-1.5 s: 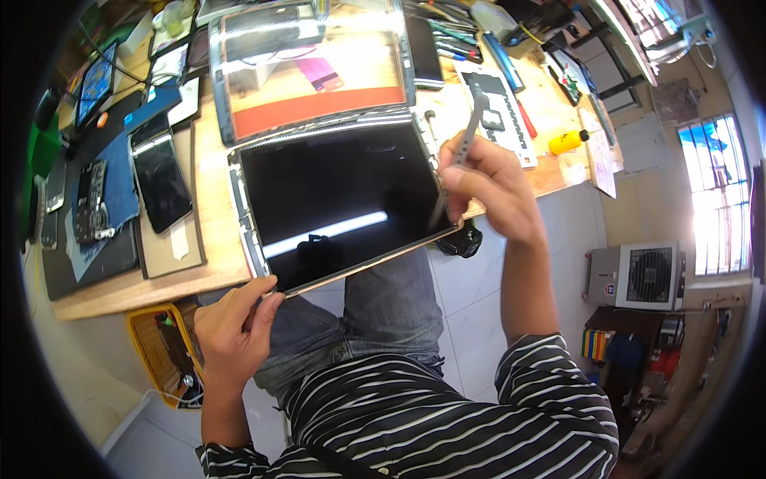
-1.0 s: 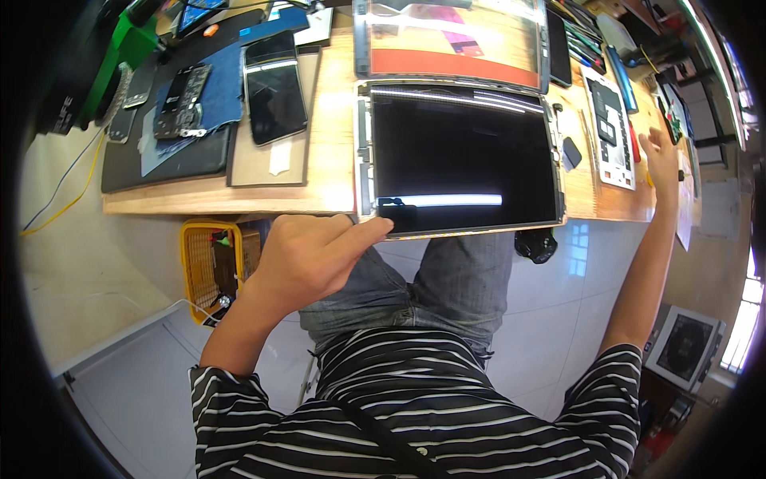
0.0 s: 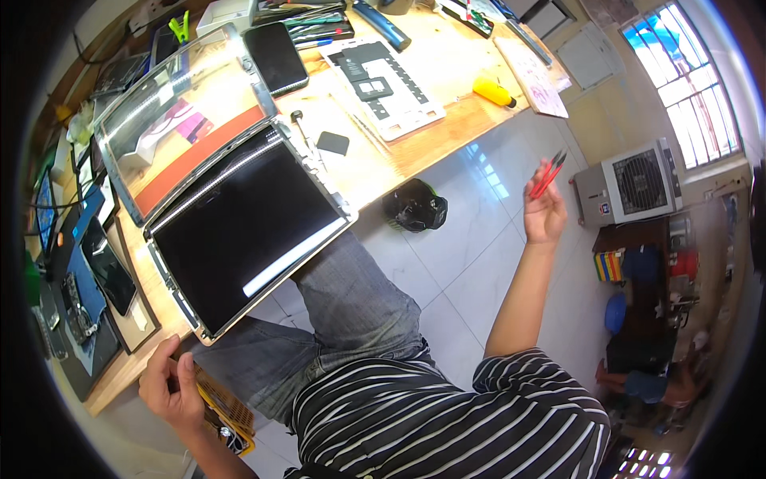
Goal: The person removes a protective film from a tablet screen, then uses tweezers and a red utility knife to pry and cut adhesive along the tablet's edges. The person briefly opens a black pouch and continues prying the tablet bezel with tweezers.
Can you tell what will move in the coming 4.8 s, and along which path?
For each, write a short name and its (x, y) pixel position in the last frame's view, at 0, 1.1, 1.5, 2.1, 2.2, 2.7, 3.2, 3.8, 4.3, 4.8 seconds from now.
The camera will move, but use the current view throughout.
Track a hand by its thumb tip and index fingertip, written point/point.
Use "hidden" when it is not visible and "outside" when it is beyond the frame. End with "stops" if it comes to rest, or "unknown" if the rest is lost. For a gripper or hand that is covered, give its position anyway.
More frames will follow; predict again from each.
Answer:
red-handled thread snips: (548, 177) hidden hidden (288, 317) (283, 327) (261, 321) (252, 314) (233, 308) (229, 306) (181, 256)
small yellow bottle: (493, 92) (439, 18) (436, 10) (411, 15) stops
left hand: (183, 351)/(167, 336) (211, 352)/(194, 336) (220, 342)/(205, 323) (215, 342)/(211, 328) (215, 338)/(210, 326) (218, 333)/(213, 322) (204, 322)/(197, 319) (204, 317)/(200, 311) (201, 316)/(196, 312) (151, 300)/(138, 284)
right hand: (556, 179)/(550, 158) (455, 11)/(452, 2) (442, 6)/outside (297, 326)/(292, 298) (279, 341)/(290, 320) (258, 335)/(277, 321) (257, 325)/(274, 308) (239, 317)/(259, 299) (238, 312)/(257, 296) (207, 258)/(216, 228)

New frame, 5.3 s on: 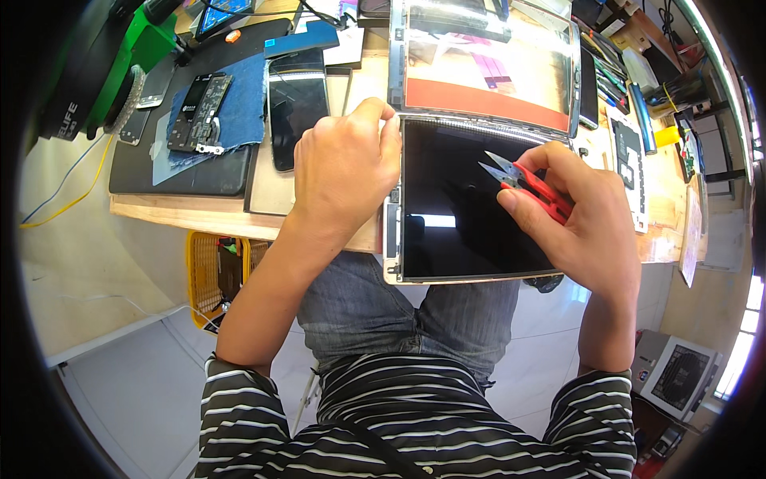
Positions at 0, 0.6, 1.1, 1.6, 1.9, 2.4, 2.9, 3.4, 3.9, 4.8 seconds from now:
red-handled thread snips: (527, 187) (533, 179) (518, 168) (532, 180) (535, 183) (522, 172) (527, 176) (526, 173) (524, 173) (490, 132)
left hand: (392, 122)/(385, 118) (387, 120)/(379, 120) (384, 122)/(374, 126) (384, 116)/(366, 125) (376, 124)/(365, 128) (385, 116)/(368, 123) (381, 120)/(372, 124) (383, 118)/(372, 123) (386, 120)/(368, 126) (389, 120)/(375, 119)
right hand: (512, 194)/(530, 172) (523, 191)/(539, 169) (507, 182)/(525, 157) (524, 195)/(541, 173) (527, 196)/(545, 176) (515, 184)/(534, 163) (518, 189)/(536, 169) (517, 186)/(536, 166) (515, 187)/(534, 166) (480, 139)/(496, 119)

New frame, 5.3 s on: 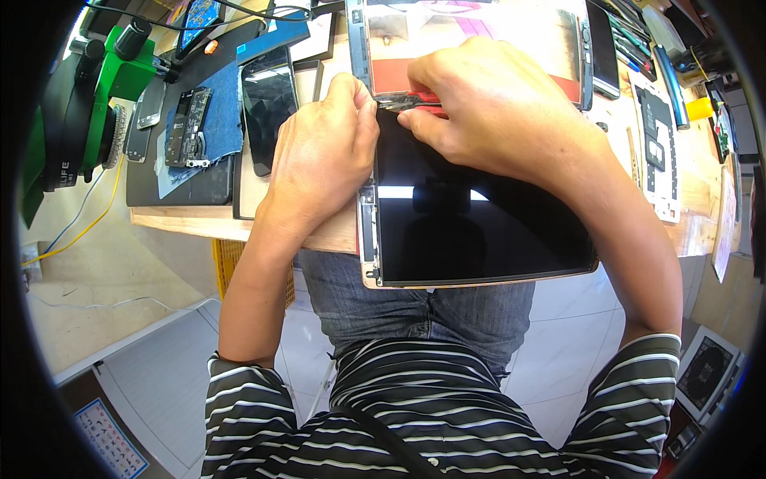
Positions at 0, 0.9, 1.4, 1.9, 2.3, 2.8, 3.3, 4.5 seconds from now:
left hand: (372, 107)/(357, 107) (364, 98)/(355, 106) (365, 103)/(351, 112) (367, 104)/(354, 114) (368, 105)/(356, 111) (367, 102)/(355, 107) (358, 109)/(347, 119) (367, 106)/(355, 113)

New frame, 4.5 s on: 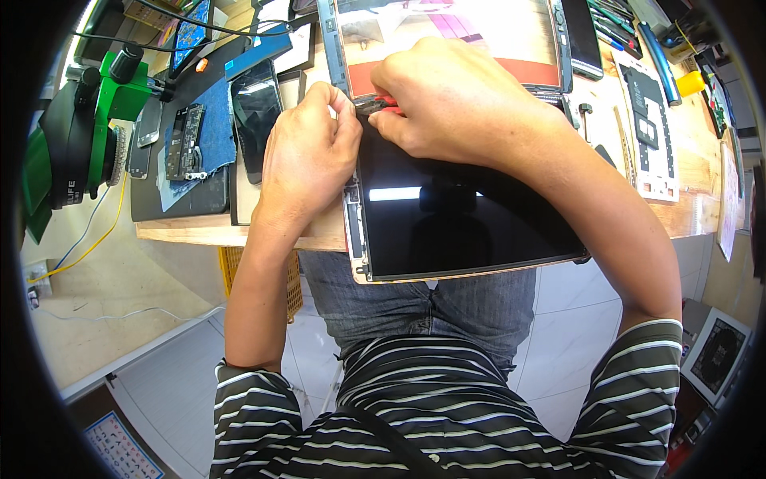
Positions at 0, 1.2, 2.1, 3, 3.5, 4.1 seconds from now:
red-handled thread snips: (384, 104) (386, 104) (387, 99) (381, 110) (382, 115) (517, 255)
left hand: (350, 110)/(340, 117) (349, 110)/(338, 116) (347, 111)/(338, 115) (345, 114)/(336, 117) (345, 113)/(336, 117) (390, 255)/(398, 250)
right hand: (381, 110)/(409, 96) (380, 114)/(405, 97) (380, 105)/(407, 92) (376, 117)/(401, 99) (379, 120)/(403, 103) (455, 302)/(466, 207)

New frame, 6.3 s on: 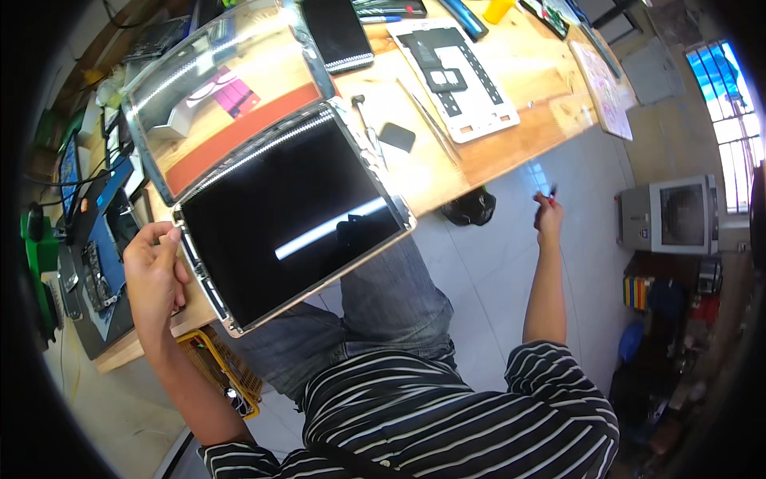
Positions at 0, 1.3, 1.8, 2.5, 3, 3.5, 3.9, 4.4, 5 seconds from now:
red-handled thread snips: (546, 205) (520, 85) stops
precision screwdriver: (369, 127) (377, 118) (214, 117) (93, 239) (145, 215) (176, 196) (178, 194) (521, 215) (490, 233)
black mesh pouch: hidden hidden hidden hidden hidden (293, 435) (273, 420) (273, 420) (262, 426)
left hand: (174, 226)/(177, 230) (194, 205)/(195, 208) (190, 203)/(193, 210) (281, 394)/(284, 384) (343, 460)/(350, 449) (272, 430)/(272, 429) (255, 403)/(253, 395) (215, 365)/(212, 353) (246, 399)/(249, 403)
right hand: (545, 194)/(546, 205) (392, 92)/(418, 97) (299, 28)/outside (151, 168)/(137, 149) (224, 170)/(208, 164) (238, 159)/(238, 147) (235, 158)/(239, 146) (539, 146)/(536, 150) (482, 212)/(479, 215)

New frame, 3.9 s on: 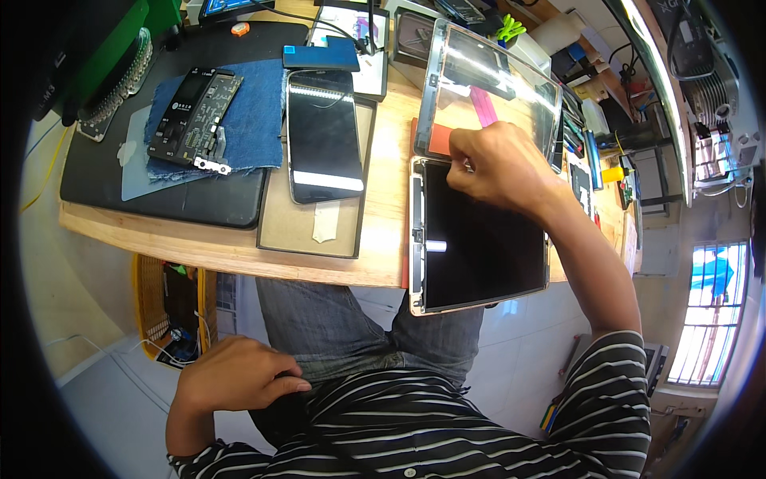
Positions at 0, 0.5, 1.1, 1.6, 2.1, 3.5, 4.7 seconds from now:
precision screwdriver: (467, 166) (603, 303) (484, 316) (490, 326) (497, 337) hidden (405, 359)
black mesh pouch: (280, 417) (280, 417) (224, 402) (285, 430) (288, 394) (323, 393) (322, 365)
left hand: (304, 391)/(290, 379) (337, 342)/(337, 327) (230, 370)/(227, 374) (276, 368)/(326, 401) (346, 372)/(375, 379) (353, 398)/(375, 397) (304, 369)/(302, 326)
right hand: (464, 165)/(471, 159) (612, 272)/(608, 274) (490, 295)/(486, 296) (468, 289)/(464, 293) (497, 309)/(494, 313) (369, 398)/(360, 336) (389, 398)/(366, 355)

